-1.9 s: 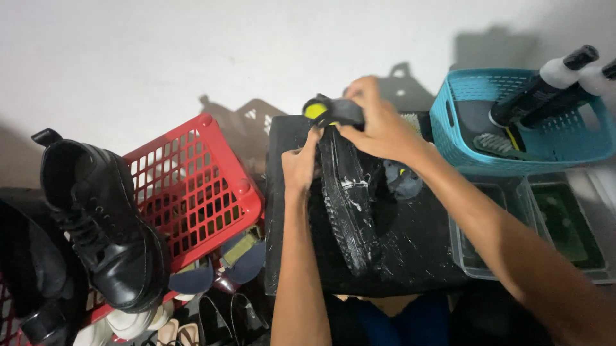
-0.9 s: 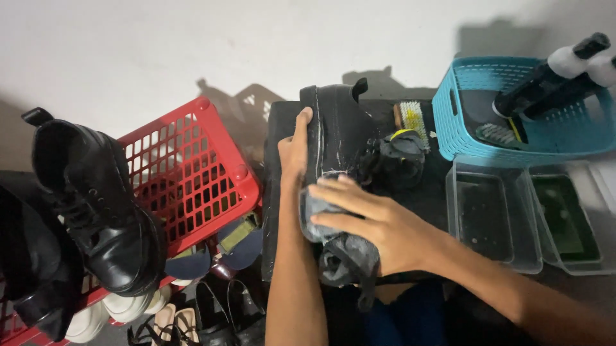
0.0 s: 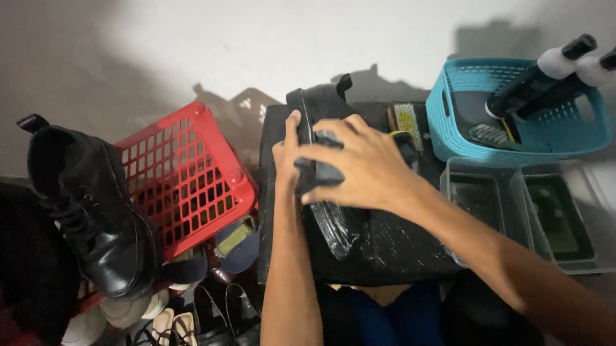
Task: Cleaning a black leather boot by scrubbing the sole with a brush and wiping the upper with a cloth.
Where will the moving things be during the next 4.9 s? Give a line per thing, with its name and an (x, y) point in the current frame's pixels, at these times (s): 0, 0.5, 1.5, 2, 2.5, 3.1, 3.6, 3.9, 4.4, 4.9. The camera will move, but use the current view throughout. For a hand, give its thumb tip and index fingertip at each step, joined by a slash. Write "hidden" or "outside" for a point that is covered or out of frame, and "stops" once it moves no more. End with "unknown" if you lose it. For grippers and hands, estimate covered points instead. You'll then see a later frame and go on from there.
gray and yellow cloth: (322, 165) (352, 255) (325, 181) (364, 245) (342, 234) (376, 195) (369, 271) (390, 217) (374, 259) (391, 221)
left hand: (298, 113)/(304, 143) (303, 112)/(316, 145) (299, 110)/(312, 137) (300, 112)/(313, 144) (304, 112)/(316, 144) (299, 111)/(304, 140) (296, 111)/(298, 143) (297, 111)/(297, 145) (294, 107)/(307, 137) (316, 115)/(305, 125)
right hand: (304, 204)/(294, 157) (334, 257)/(321, 244) (315, 194)/(330, 188) (350, 256)/(347, 251) (329, 248)/(318, 243) (367, 195)/(352, 208) (358, 273)/(354, 272) (367, 215)/(361, 222) (362, 275)/(360, 269) (360, 236)/(352, 230)

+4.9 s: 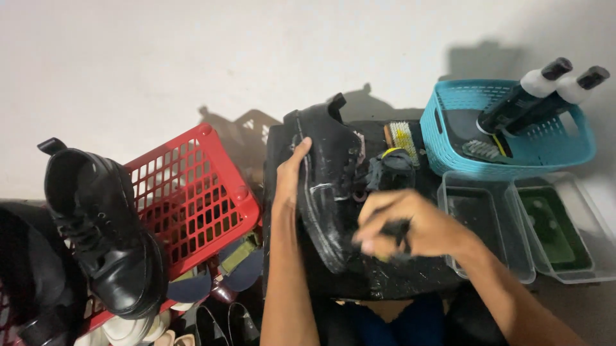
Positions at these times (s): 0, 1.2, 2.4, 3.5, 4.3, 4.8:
gray and yellow cloth: (393, 235) (363, 176) (372, 171) (373, 182) (376, 197) (429, 138)
left hand: (319, 136)/(309, 145) (333, 137)/(307, 150) (331, 140)/(309, 150) (329, 140)/(309, 149) (330, 140)/(309, 150) (308, 134)/(307, 142)
right hand: (364, 250)/(356, 245) (366, 195)/(353, 188) (389, 172)/(361, 177) (360, 156)/(354, 162) (345, 179)/(345, 187) (437, 107)/(417, 111)

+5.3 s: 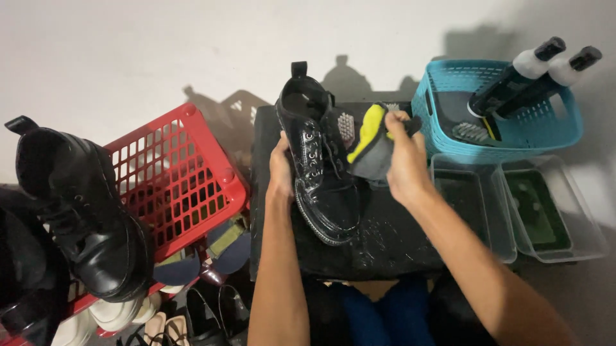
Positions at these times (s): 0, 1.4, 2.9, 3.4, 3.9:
gray and yellow cloth: (373, 144) (385, 145) (415, 160) (383, 159) (392, 149)
left hand: (287, 128)/(302, 132) (329, 144)/(281, 125) (315, 148)/(279, 144) stops
right hand: (390, 118)/(385, 122) (403, 108)/(396, 115) (440, 136)/(431, 138) (397, 137)/(396, 120) (398, 144)/(399, 132)

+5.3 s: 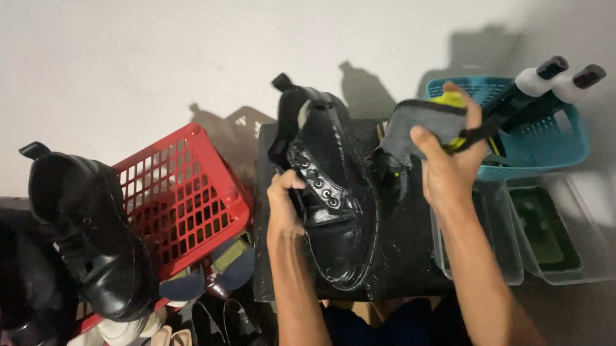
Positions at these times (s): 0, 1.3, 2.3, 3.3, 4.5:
black leather boot: (329, 187) (320, 179) (300, 171) (337, 165) (312, 155)
gray and yellow cloth: (424, 130) (383, 227) (410, 208) (411, 197) (375, 188)
left hand: (300, 184)/(301, 176) (304, 182)/(301, 173) (279, 163)/(273, 156) (306, 155)/(320, 152) (291, 159)/(285, 135)
right hand: (408, 125)/(455, 84) (380, 250)/(365, 221) (412, 222)/(392, 192) (413, 193)/(393, 181) (367, 198)/(377, 162)

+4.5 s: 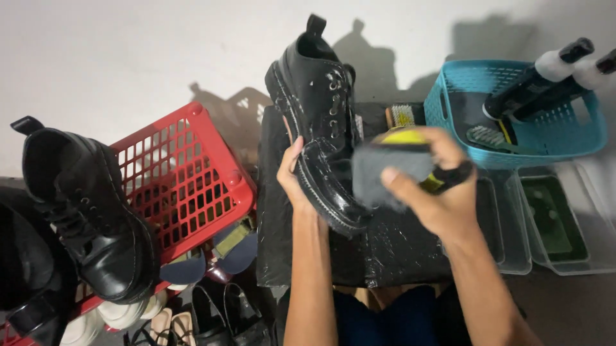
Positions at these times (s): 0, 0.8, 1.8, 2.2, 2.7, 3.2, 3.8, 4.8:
black leather boot: (322, 135) (331, 140) (337, 155) (342, 180) (346, 177) (343, 176) (353, 173) (344, 173)
gray and yellow cloth: (395, 168) (399, 147) (385, 153) (361, 161) (383, 155) (381, 167) (390, 131) (418, 133)
left hand: (300, 138)/(293, 113) (325, 145)/(301, 106) (324, 138)/(331, 146) (326, 132)/(330, 141) (335, 135)/(334, 143) (339, 133)/(317, 147) (347, 139)/(319, 147) (324, 118)/(325, 140)
right hand: (386, 179)/(397, 141) (410, 141)/(429, 125) (374, 182)/(398, 130) (361, 187)/(368, 143) (384, 176)/(389, 137) (381, 190)/(379, 152) (380, 152)/(397, 117) (403, 141)/(437, 112)

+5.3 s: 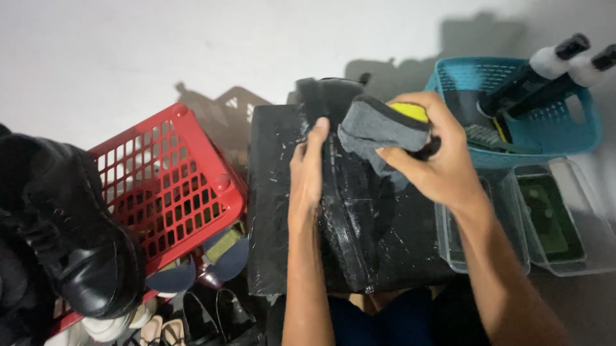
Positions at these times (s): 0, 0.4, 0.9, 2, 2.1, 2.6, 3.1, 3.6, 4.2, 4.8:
black leather boot: (343, 178) (340, 197) (340, 200) (353, 175) (351, 180) (328, 165) (336, 167) (343, 165) (340, 168) (337, 169)
gray and yellow cloth: (385, 133) (350, 164) (344, 159) (433, 103) (397, 139) (418, 125) (399, 144) (398, 145) (400, 134) (418, 143)
left hand: (325, 119)/(321, 141) (321, 121)/(300, 145) (322, 122)/(303, 145) (334, 123)/(328, 146) (330, 118)/(324, 141) (278, 111)/(314, 125) (277, 125)/(305, 134) (364, 166)/(299, 118) (344, 162)/(314, 126) (326, 172)/(319, 147)
right hand: (379, 150)/(387, 105) (356, 179)/(345, 152) (350, 175)/(341, 148) (424, 110)/(448, 89) (396, 148)/(412, 117) (433, 108)/(433, 123) (405, 126)/(406, 147) (403, 117)/(404, 143) (413, 113)/(403, 130) (433, 138)/(439, 127)

